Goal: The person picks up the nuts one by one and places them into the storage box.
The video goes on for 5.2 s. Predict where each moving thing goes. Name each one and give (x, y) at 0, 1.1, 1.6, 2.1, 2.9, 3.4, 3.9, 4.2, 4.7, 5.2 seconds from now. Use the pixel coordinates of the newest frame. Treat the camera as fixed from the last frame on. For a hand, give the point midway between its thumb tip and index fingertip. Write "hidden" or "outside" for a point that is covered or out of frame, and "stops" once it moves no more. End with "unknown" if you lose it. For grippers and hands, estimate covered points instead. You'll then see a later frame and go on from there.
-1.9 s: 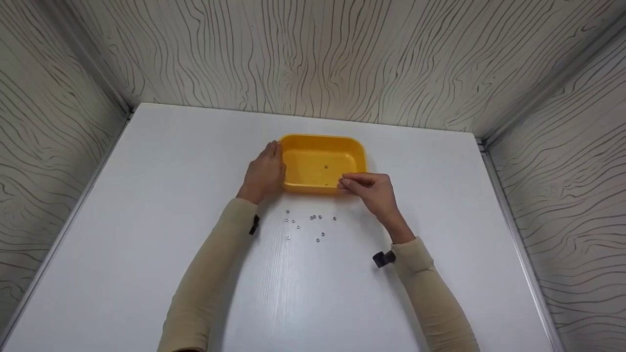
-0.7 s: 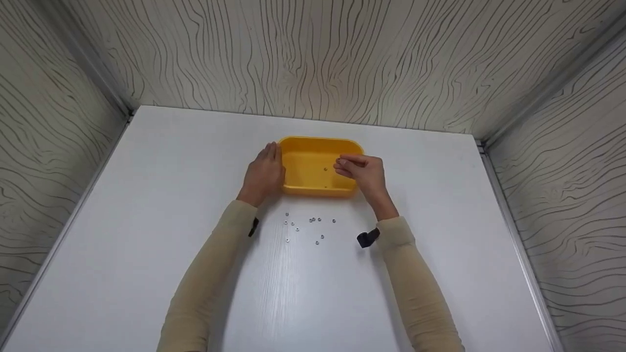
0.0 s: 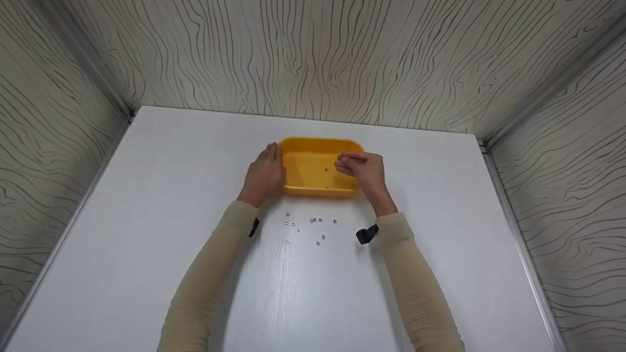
right hand: (349, 164) (357, 167) (342, 193) (340, 215) (340, 235) (345, 238) (345, 238) (345, 237) stops

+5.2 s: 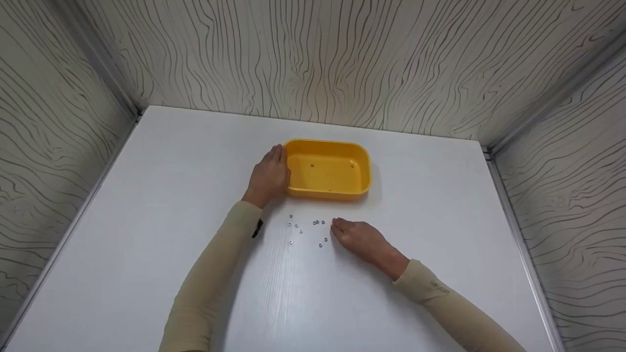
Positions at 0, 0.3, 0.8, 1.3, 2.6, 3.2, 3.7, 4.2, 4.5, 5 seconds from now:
small metal nut: (334, 224) (332, 221) (331, 213) (336, 202) (336, 168) (340, 164) (343, 165) (336, 176) stops
right hand: (345, 236) (344, 234) (342, 226) (342, 213) (345, 174) (350, 169) (352, 169) (357, 165) (358, 165) (354, 177)

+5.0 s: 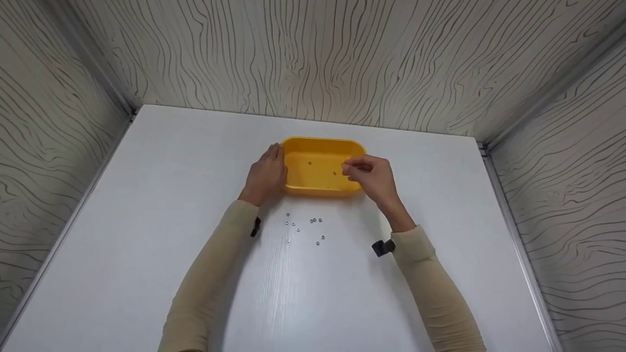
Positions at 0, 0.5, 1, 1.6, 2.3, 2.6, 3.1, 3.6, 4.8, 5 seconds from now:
right hand: (351, 174) (341, 202) (330, 235) (325, 251) (335, 256) (337, 259) (336, 259) (337, 259) (341, 264) (340, 263)

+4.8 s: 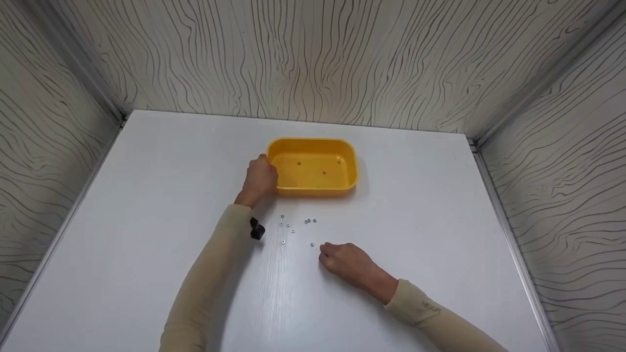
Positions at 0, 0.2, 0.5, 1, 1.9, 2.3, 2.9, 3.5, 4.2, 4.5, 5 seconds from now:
small metal nut: (322, 248) (323, 249) (323, 249) (324, 251) (328, 243) (332, 223) (342, 183) (341, 162) (333, 154) (331, 155) (320, 186)
right hand: (336, 263) (336, 263) (336, 263) (337, 264) (336, 258) (341, 238) (352, 195) (348, 173) (341, 162) stops

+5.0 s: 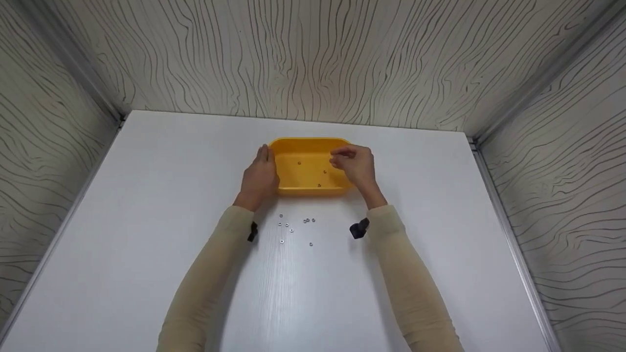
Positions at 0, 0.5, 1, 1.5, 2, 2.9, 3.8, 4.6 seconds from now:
small metal nut: (313, 220) (313, 220) (313, 220) (313, 220) (315, 223) (318, 227) stops
right hand: (341, 162) (331, 172) (320, 196) (315, 228) (317, 233) (328, 243) (334, 246) (334, 246)

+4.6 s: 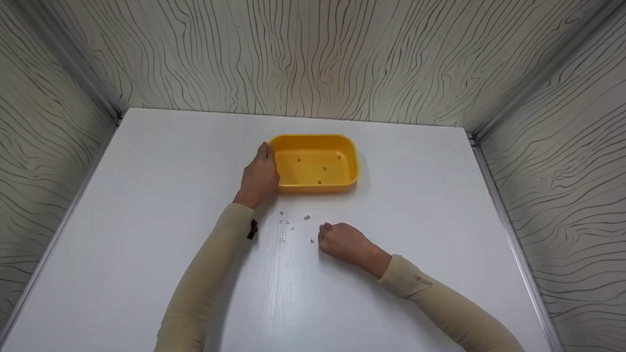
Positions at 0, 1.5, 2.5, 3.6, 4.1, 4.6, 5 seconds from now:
small metal nut: (322, 227) (321, 218) (326, 174) (324, 154) (324, 151) (310, 177) hidden
right hand: (335, 242) (331, 232) (334, 184) (335, 160) stops

